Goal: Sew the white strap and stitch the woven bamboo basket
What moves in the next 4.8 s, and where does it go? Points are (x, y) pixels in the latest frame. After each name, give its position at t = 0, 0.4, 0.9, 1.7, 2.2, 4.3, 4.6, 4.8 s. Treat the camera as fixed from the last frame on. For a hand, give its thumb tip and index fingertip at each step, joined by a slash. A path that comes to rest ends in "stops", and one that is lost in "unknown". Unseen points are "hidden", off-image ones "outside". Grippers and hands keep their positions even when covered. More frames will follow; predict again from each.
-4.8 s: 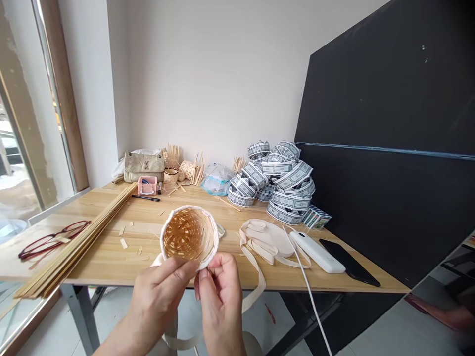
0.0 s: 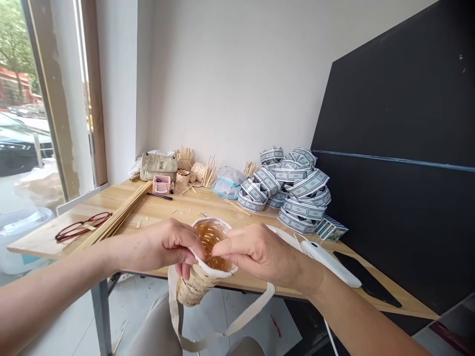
woven bamboo basket with white rim: (204, 263) (209, 268) (210, 263) (205, 259) (206, 247) (169, 205) (213, 235) (218, 233)
long white fabric strap: (246, 315) (246, 308) (242, 307) (248, 309) (249, 309) (272, 287) (284, 281) (284, 292)
sewing needle with dark thread: (210, 255) (213, 260) (210, 263) hidden hidden hidden (220, 259) (206, 241)
left hand: (203, 258)/(204, 271) (209, 263)/(204, 282) (209, 261)/(206, 277) (211, 248)/(206, 261) (206, 241)/(197, 239) (166, 213)/(165, 212) (190, 223)/(185, 226) (200, 230)/(193, 232)
right hand: (221, 251)/(211, 263) (220, 255)/(213, 267) (213, 260)/(214, 275) (216, 257)/(212, 251) (208, 246)/(202, 255) unknown

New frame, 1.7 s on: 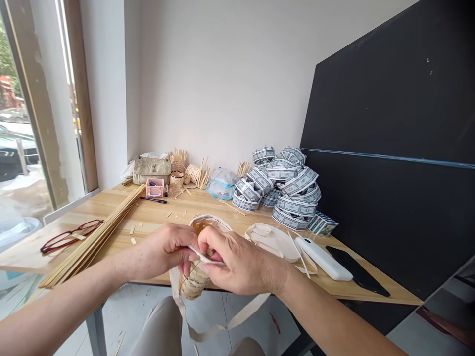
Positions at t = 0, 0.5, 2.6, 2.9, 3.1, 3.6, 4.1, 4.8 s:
woven bamboo basket with white rim: (199, 265) (200, 252) (161, 211) (206, 240) (212, 238) (212, 235) (207, 233) (198, 233)
long white fabric strap: (243, 314) (245, 315) (267, 289) (278, 283) (278, 295) (279, 293) (280, 293) (274, 307)
sewing needle with dark thread: hidden hidden hidden (214, 265) (198, 247) (200, 245) (201, 246) (210, 266)
left hand: (205, 254)/(200, 267) (199, 246)/(190, 244) (157, 220)/(157, 218) (183, 230)/(177, 232) (192, 236)/(186, 238) (195, 241)/(191, 242) (195, 243)/(193, 247) (201, 268)/(208, 263)
right hand: (211, 262)/(206, 256) (201, 251)/(196, 262) unknown

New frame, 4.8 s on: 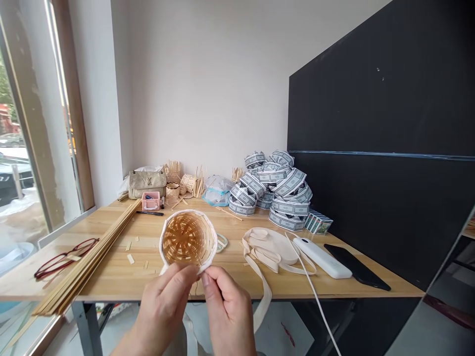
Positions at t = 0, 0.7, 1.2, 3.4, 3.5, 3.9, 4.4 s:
woven bamboo basket with white rim: (189, 242) (192, 240) (189, 241) (167, 229) (169, 234) (173, 243) (171, 243)
long white fabric strap: (262, 309) (260, 305) (232, 331) (241, 313) (244, 316) (259, 301) (254, 301)
sewing needle with dark thread: (203, 275) (201, 263) (215, 251) hidden hidden (205, 262) (194, 262)
left hand: (192, 277)/(199, 272) (195, 274)/(204, 270) (183, 272)/(198, 268) (158, 257)/(173, 254) (159, 265)/(172, 265) (160, 283)/(173, 279) (166, 277)/(173, 279)
right hand: (206, 273)/(198, 289) (212, 274)/(195, 258) (221, 258)/(210, 256) unknown

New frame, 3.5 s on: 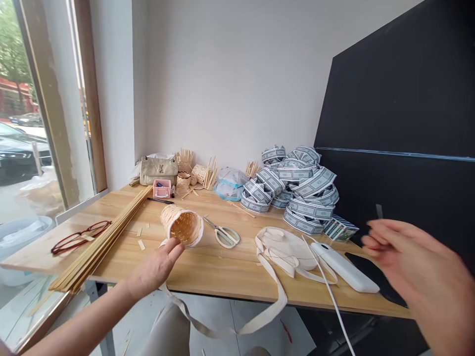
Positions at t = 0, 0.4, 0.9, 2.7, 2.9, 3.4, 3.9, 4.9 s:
woven bamboo basket with white rim: (182, 224) (185, 234) (184, 234) (180, 240) stops
long white fabric strap: (260, 319) (275, 306) (273, 308) (257, 321) stops
sewing needle with dark thread: hidden (218, 258) (206, 256) hidden (211, 286) (175, 279) (171, 285) outside
left hand: (170, 255)/(183, 256) (170, 272)/(183, 270) (177, 268)/(184, 271) (175, 302)/(176, 301) (176, 313)/(169, 329) (165, 284)/(155, 302) (171, 268)/(163, 286) (160, 260)/(159, 268)

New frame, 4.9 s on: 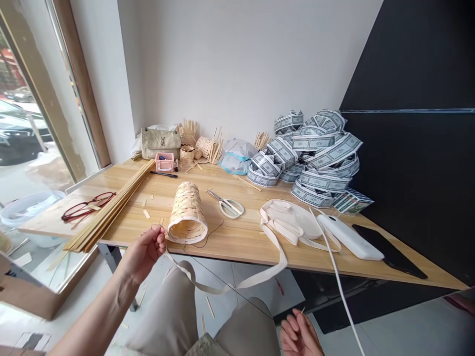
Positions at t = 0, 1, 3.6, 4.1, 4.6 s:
woven bamboo basket with white rim: (187, 213) (190, 216) (194, 211) (195, 212) (200, 213)
sewing needle with dark thread: (301, 312) (307, 336) (194, 269) (182, 252) (189, 264)
left hand: (163, 228)/(162, 234) (173, 235)/(172, 240) (183, 226)/(186, 230) (194, 227)/(188, 235) (192, 238)/(197, 242)
right hand: (300, 310)/(294, 312) (313, 325)/(313, 332) (184, 273)/(187, 257) (177, 258)/(177, 245) (187, 264)/(187, 258)

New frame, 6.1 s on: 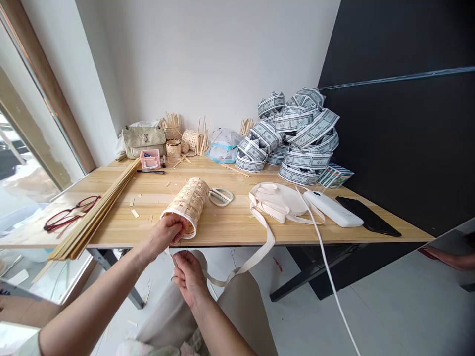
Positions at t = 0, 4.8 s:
sewing needle with dark thread: (174, 257) (245, 317)
left hand: (181, 228)/(184, 232) (189, 232)/(198, 222)
right hand: (176, 254)/(179, 257) (243, 311)/(258, 334)

